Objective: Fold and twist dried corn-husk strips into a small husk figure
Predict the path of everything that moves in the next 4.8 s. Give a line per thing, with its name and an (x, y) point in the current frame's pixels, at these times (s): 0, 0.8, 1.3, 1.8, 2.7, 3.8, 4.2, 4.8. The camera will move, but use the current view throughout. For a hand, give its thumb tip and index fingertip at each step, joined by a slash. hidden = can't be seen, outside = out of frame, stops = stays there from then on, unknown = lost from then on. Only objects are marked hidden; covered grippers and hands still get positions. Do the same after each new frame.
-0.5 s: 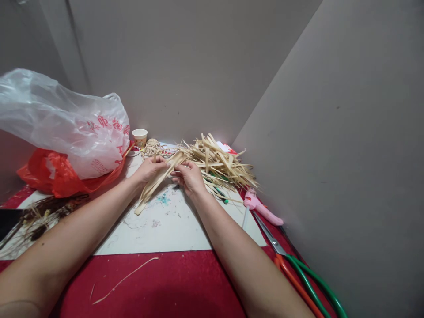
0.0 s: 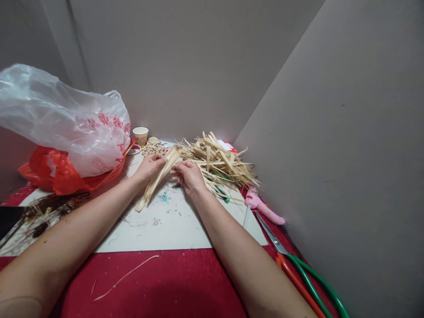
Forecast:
wide dried corn husk: (163, 170) (152, 167) (152, 171) (150, 174) (145, 171) (151, 173) (152, 175) (150, 177)
left hand: (169, 162)/(163, 163) (162, 159)/(159, 155) (176, 167)/(162, 166) (174, 168)/(166, 167) (158, 155)/(155, 156) (174, 164)/(168, 162) stops
right hand: (173, 165)/(178, 166) (171, 166)/(174, 167) (169, 167)/(175, 170) (170, 166)/(174, 169) (204, 142)/(211, 150) (170, 168)/(174, 171) stops

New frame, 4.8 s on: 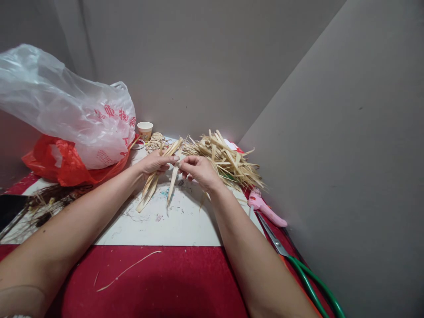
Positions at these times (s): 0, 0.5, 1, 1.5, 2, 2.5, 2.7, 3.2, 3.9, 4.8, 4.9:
wide dried corn husk: (155, 172) (156, 174) (156, 174) (155, 173) (152, 169) (150, 169) (152, 169) (159, 168) (166, 166) (165, 182) (162, 186)
tapered pale corn husk: (174, 177) (176, 176) (177, 177) (177, 177) (173, 164) (172, 165) (175, 168) (185, 171) hidden hidden hidden
narrow blunt-ended corn husk: hidden hidden hidden hidden hidden hidden hidden hidden (148, 194) (138, 196) (137, 197)
thin corn-husk strip: hidden hidden hidden hidden (201, 156) (246, 134) (229, 161) hidden hidden hidden hidden
left hand: (181, 160)/(171, 161) (180, 164)/(175, 163) (179, 166)/(174, 165) (179, 166)/(176, 166) (174, 155)/(168, 154) (166, 152)/(161, 152) (173, 155)/(168, 155) (181, 156)/(178, 157) (180, 170)/(178, 169) (176, 171)/(170, 170) (176, 170)/(171, 169)
right hand: (177, 166)/(180, 169) (177, 167)/(182, 168) (178, 168)/(182, 169) (179, 167)/(180, 170) (198, 150)/(203, 154) (244, 144)/(247, 143) (224, 166)/(225, 167) (186, 165)/(188, 170) (174, 157)/(180, 163) (179, 162)/(186, 166) (176, 165)/(182, 169)

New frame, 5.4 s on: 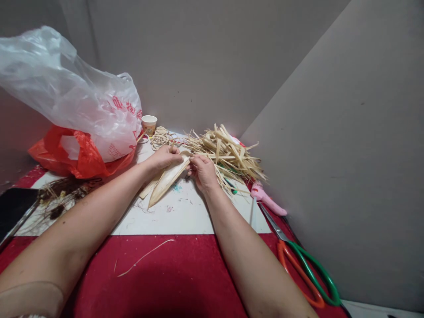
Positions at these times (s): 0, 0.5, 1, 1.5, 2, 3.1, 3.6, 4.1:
wide dried corn husk: (170, 177) (164, 177) (166, 178) (169, 173) (171, 171) (173, 172) (176, 167) (165, 156)
narrow blunt-ended corn husk: (147, 188) hidden hidden hidden hidden hidden (152, 177) (151, 170)
thin corn-husk strip: hidden hidden hidden hidden hidden hidden (188, 161) (252, 146)
left hand: (184, 163)/(179, 160) (186, 158)/(183, 157) (187, 159)/(184, 158) (185, 164)/(180, 162) (185, 159)/(183, 158) (182, 164)/(180, 163) (184, 153)/(176, 151) (172, 142)/(160, 145)
right hand: (189, 158)/(191, 159) (185, 157)/(185, 161) (188, 159)/(188, 164) (187, 155)/(189, 162) (181, 161)/(184, 166) (181, 163)/(185, 165) (191, 159)/(194, 160) (244, 137)/(244, 139)

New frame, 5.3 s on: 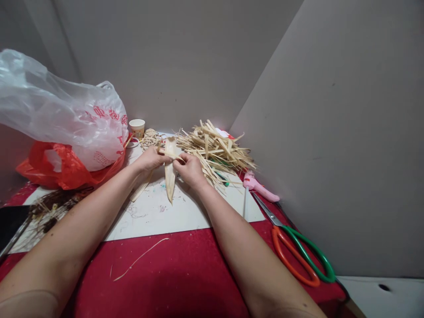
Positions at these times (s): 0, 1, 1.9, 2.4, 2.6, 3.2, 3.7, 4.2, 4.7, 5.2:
wide dried corn husk: (170, 166) (173, 160) (167, 162) (175, 164) (175, 165) (174, 158) (172, 165) stops
left hand: (171, 162)/(166, 161) (173, 156)/(165, 156) (173, 155)/(165, 154) (178, 160)/(170, 159) (178, 161)/(170, 160) (174, 159)/(168, 157) (172, 159)/(170, 153) (176, 168)/(174, 159) (176, 165)/(171, 164) (176, 162)/(171, 160)
right hand: (175, 163)/(178, 167) (193, 148)/(195, 149) (194, 160)/(195, 151) (177, 160)/(179, 162) (177, 162)/(178, 165) (208, 142)/(208, 143) (208, 149)/(209, 152) (176, 163)/(177, 165) (176, 164)/(178, 166) (182, 162)/(183, 164)

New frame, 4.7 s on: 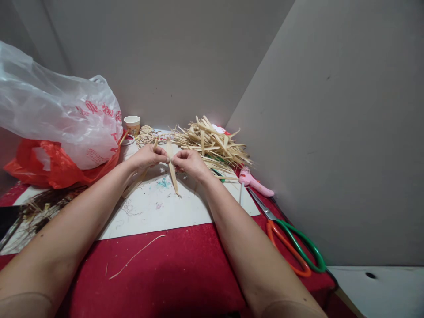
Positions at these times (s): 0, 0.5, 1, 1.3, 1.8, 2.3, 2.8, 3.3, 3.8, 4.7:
wide dried corn husk: (172, 164) (170, 163) (159, 157) (161, 152) (168, 152) hidden hidden hidden hidden hidden
narrow blunt-ended corn husk: (139, 178) (141, 178) (141, 175) (142, 174) (144, 178) (149, 175) (165, 164) (166, 162) (166, 162) (149, 149)
pointed corn-husk strip: hidden (177, 161) (201, 148) (219, 139) hidden hidden hidden hidden hidden hidden
left hand: (171, 162)/(166, 161) (171, 159)/(166, 157) (158, 147)/(151, 147) (162, 148)/(154, 149) (169, 150)/(166, 150) (156, 133)/(162, 139) (157, 137)/(159, 140) (169, 157)/(166, 156) (169, 158)/(167, 158) (149, 141)/(145, 139)

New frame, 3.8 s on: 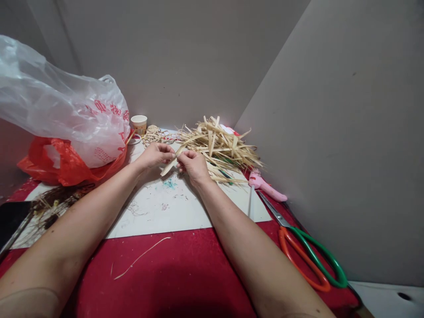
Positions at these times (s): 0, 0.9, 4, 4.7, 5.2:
narrow blunt-ended corn husk: (173, 162) (156, 148) hidden hidden hidden
slender pointed corn husk: hidden hidden hidden (162, 155) (177, 169)
left hand: (177, 158)/(174, 158) (156, 140)/(152, 138) (171, 152)/(171, 153) (162, 140)/(170, 142) (184, 153)/(188, 156)
right hand: (176, 155)/(179, 159) (257, 112)/(264, 116) (138, 108)/(138, 114) (175, 170)/(170, 170) (176, 156)/(178, 161)

